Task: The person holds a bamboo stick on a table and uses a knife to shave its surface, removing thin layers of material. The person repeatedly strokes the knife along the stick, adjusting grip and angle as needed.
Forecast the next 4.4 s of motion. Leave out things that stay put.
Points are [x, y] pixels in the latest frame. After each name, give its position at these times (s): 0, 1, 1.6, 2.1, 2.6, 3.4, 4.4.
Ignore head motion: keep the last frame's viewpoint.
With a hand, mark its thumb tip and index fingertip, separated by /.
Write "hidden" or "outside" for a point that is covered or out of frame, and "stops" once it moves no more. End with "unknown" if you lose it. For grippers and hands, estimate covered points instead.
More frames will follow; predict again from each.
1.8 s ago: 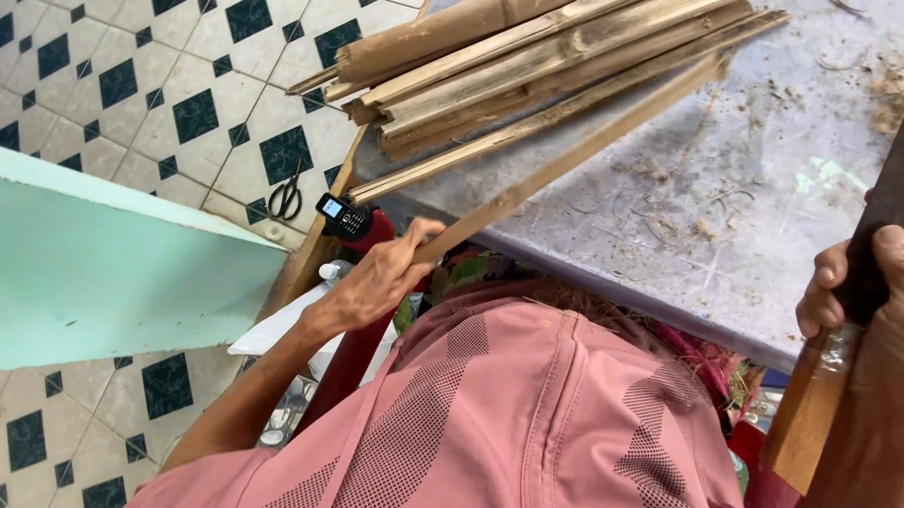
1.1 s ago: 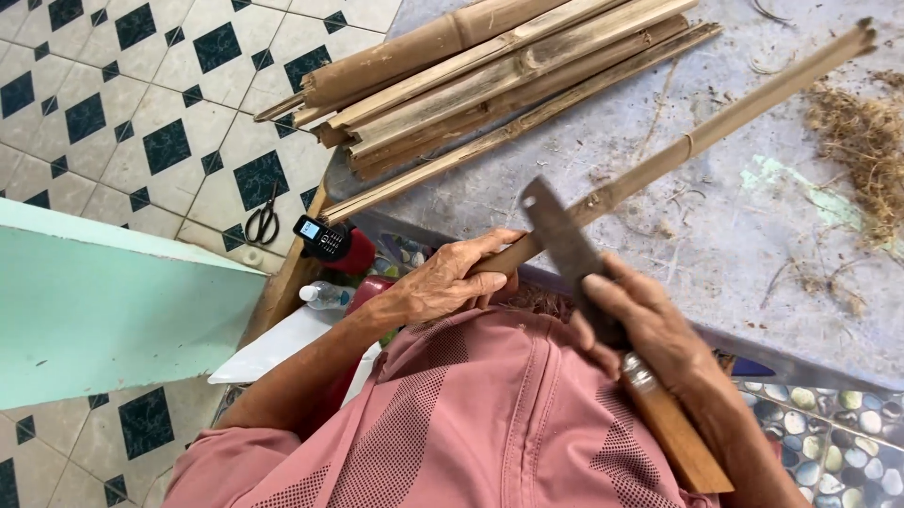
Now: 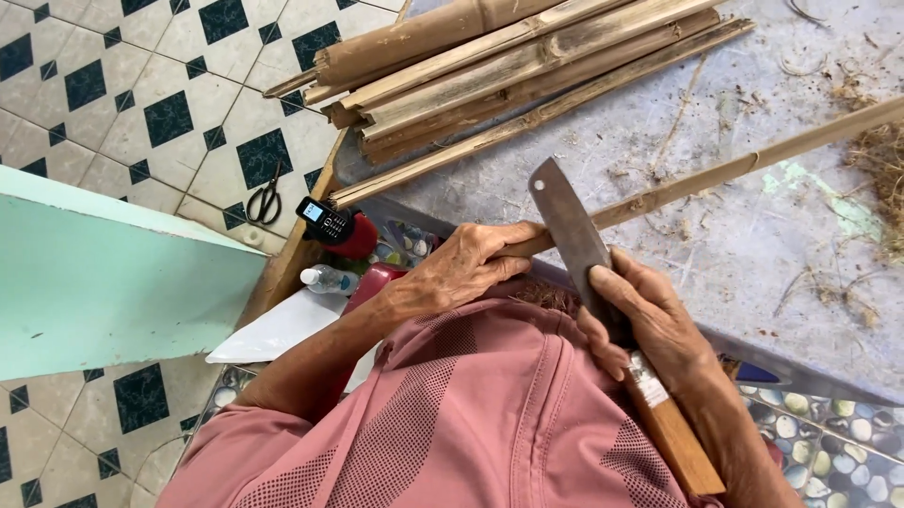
split bamboo stick: [706, 179] [705, 178] [697, 193] [589, 211] [657, 199] [643, 209] [627, 208]
knife with wooden handle: [619, 327] [665, 306] [694, 314] [876, 294] [656, 320] [706, 306] [818, 245]
left hand: [532, 264]/[562, 231] [515, 259]/[536, 219] [491, 267]/[513, 231] [405, 278]/[433, 243] [475, 279]/[503, 250] [450, 274]/[478, 237] [517, 285]/[559, 235]
right hand: [592, 273]/[583, 281] [654, 249]/[638, 244] [675, 252]/[668, 260] outside/[890, 225] [632, 266]/[613, 261] [697, 247]/[674, 244] [803, 219]/[820, 167]

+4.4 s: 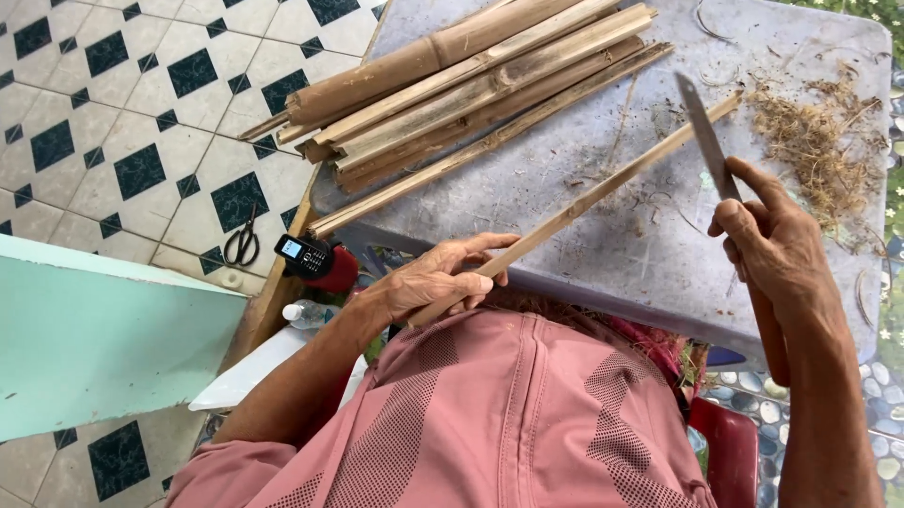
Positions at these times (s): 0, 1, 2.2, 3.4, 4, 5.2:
split bamboo stick: [575, 209] [554, 223] [548, 213] [552, 210] [561, 212] [564, 212]
knife with wooden handle: [739, 226] [741, 160] [691, 215] [632, 261] [711, 221] [646, 269]
left hand: [486, 289]/[520, 241] [487, 283]/[514, 249] [469, 277]/[496, 246] [478, 279]/[500, 246] stops
right hand: [722, 205]/[730, 161] [729, 152]/[743, 130] [674, 191]/[682, 203] [609, 245]/[601, 243] [696, 195]/[699, 204] [626, 250]/[624, 252]

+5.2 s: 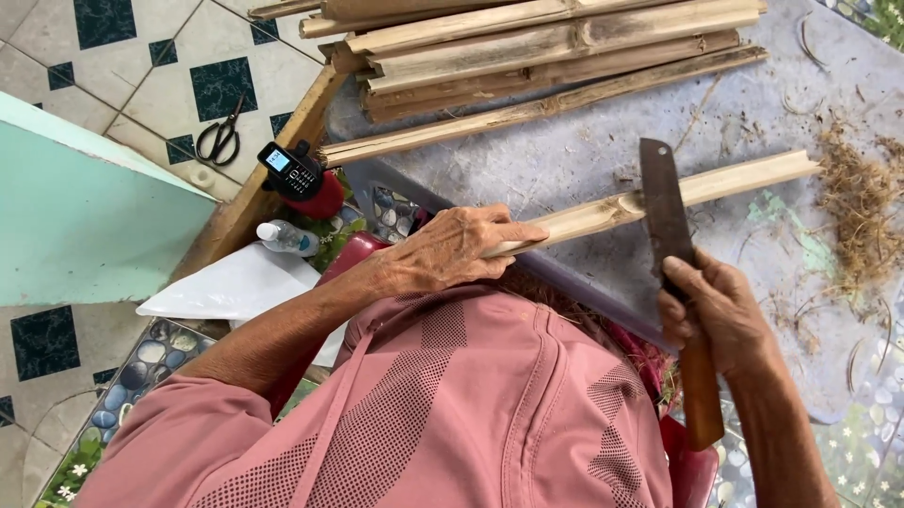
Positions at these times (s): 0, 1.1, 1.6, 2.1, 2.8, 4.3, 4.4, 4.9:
split bamboo stick: [621, 209] [638, 200] [619, 203] [617, 200] [637, 198] [671, 156] [667, 155] [659, 160]
knife with wooden handle: [681, 289] [640, 292] [664, 273] [705, 262] [678, 270] [560, 264] [559, 265] [621, 256]
left hand: [503, 261]/[545, 231] [517, 255]/[538, 235] [519, 248]/[540, 234] [520, 238]/[538, 227] [531, 236]/[545, 223] [450, 257]/[535, 242] [525, 242]/[532, 244] [530, 239]/[552, 199]
right hand: [668, 265]/[662, 265] [625, 273]/[619, 282] [651, 255]/[646, 261] [687, 242]/[679, 238] [678, 268]/[668, 242] [552, 287]/[555, 226] [547, 288]/[552, 231] [605, 263]/[621, 216]

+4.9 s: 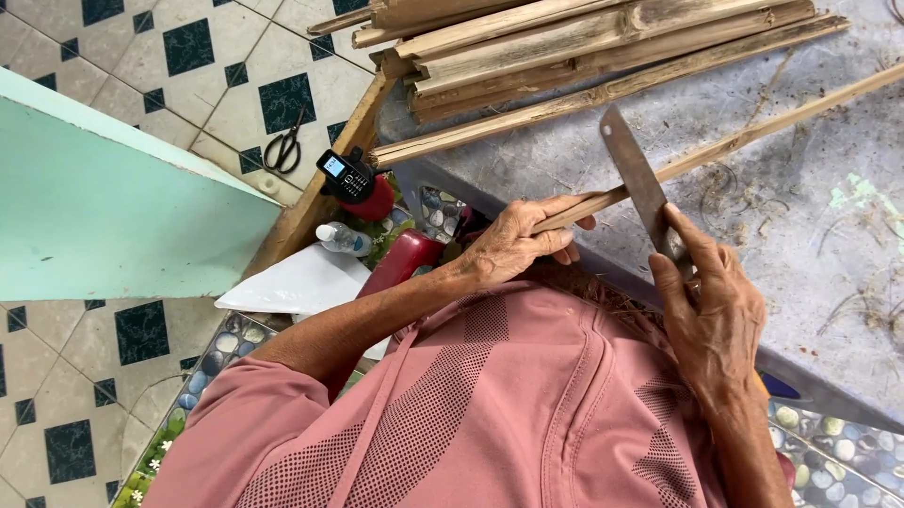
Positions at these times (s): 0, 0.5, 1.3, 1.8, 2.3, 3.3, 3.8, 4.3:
split bamboo stick: [718, 148] [735, 143] [741, 139] [744, 142] [745, 142] [731, 141] [739, 145] [744, 149]
knife with wooden handle: [675, 251] [621, 263] [715, 232] [733, 232] [657, 250] [719, 236] [673, 247] [743, 237]
left hand: [575, 234]/[599, 193] [577, 235]/[592, 226] [578, 232]/[601, 196] [581, 237]/[605, 199] [581, 236]/[608, 197] [573, 227]/[599, 206] stops
right hand: [658, 258]/[675, 209] [609, 282]/[619, 227] [698, 236]/[721, 191] [715, 232]/[743, 187] [644, 264]/[658, 210] [707, 238]/[720, 198] [660, 259]/[674, 206] [726, 241]/[748, 200]

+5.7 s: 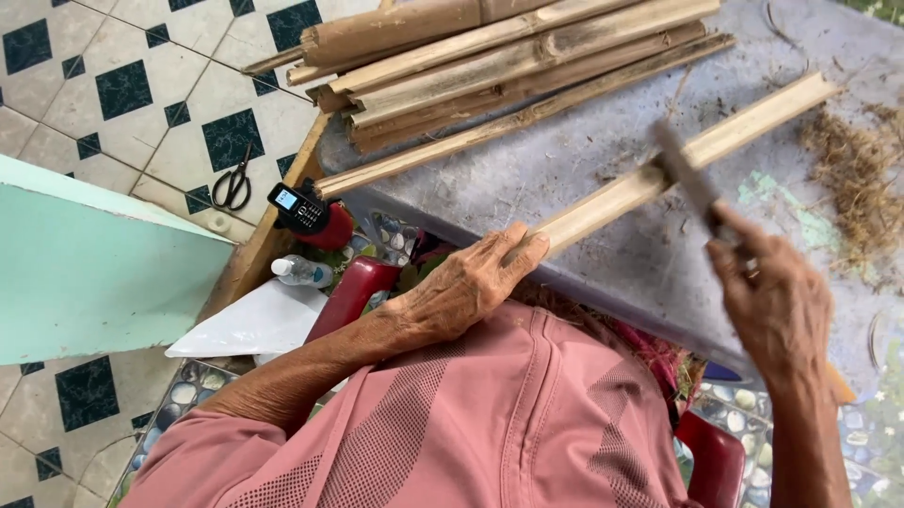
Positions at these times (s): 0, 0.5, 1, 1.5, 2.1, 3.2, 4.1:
split bamboo stick: [657, 175] [657, 172] [667, 162] [671, 150] [661, 149] [658, 150] [655, 141]
knife with wooden handle: [740, 254] [735, 238] [796, 208] [850, 166] [841, 150] [643, 258] [657, 235]
left hand: [510, 263]/[540, 239] [504, 265]/[539, 237] [499, 257]/[537, 230] [504, 246]/[541, 213] [518, 243]/[528, 218] [511, 229]/[535, 205] [527, 264]/[542, 231]
right hand: [716, 250]/[725, 208] [712, 237]/[714, 196] [768, 203]/[767, 167] [824, 155]/[835, 125] [817, 138]/[829, 109] [624, 266]/[627, 221] [635, 239]/[644, 192]

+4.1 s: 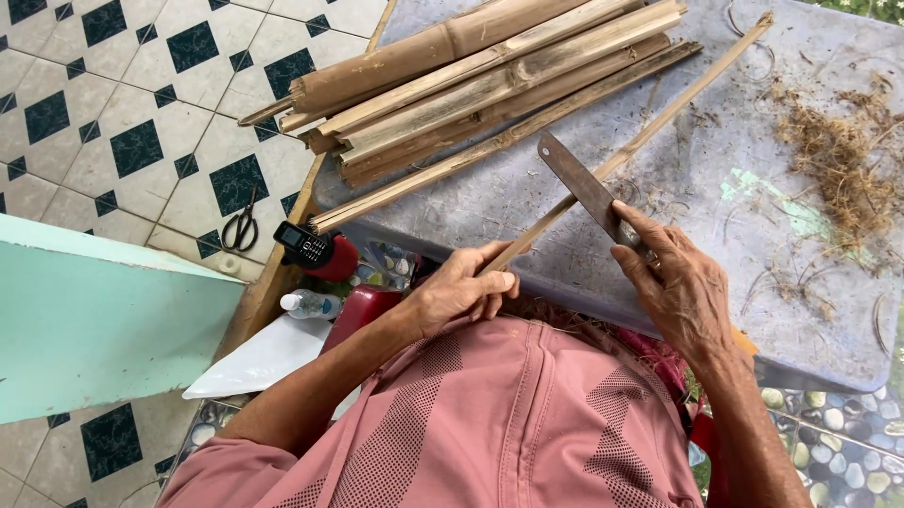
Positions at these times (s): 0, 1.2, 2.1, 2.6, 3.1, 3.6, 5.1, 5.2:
split bamboo stick: [624, 152] [606, 156] [599, 163] [599, 165] [602, 158] [604, 169] stops
knife with wooden handle: [636, 243] [700, 204] [739, 187] [814, 134] [601, 260] [604, 270] [618, 259] [622, 258]
left hand: [514, 280]/[528, 247] [482, 259]/[498, 220] [457, 259]/[474, 223] [455, 259]/[475, 224] [457, 257]/[472, 222] [453, 261]/[476, 227] [448, 247]/[478, 224] [447, 247]/[477, 222]
right hand: [615, 248]/[618, 203] [683, 203]/[694, 168] [717, 180]/[726, 152] [791, 118]/[800, 94] [582, 270]/[575, 222] [592, 281]/[587, 235] [605, 266]/[605, 228] [607, 262]/[610, 223]

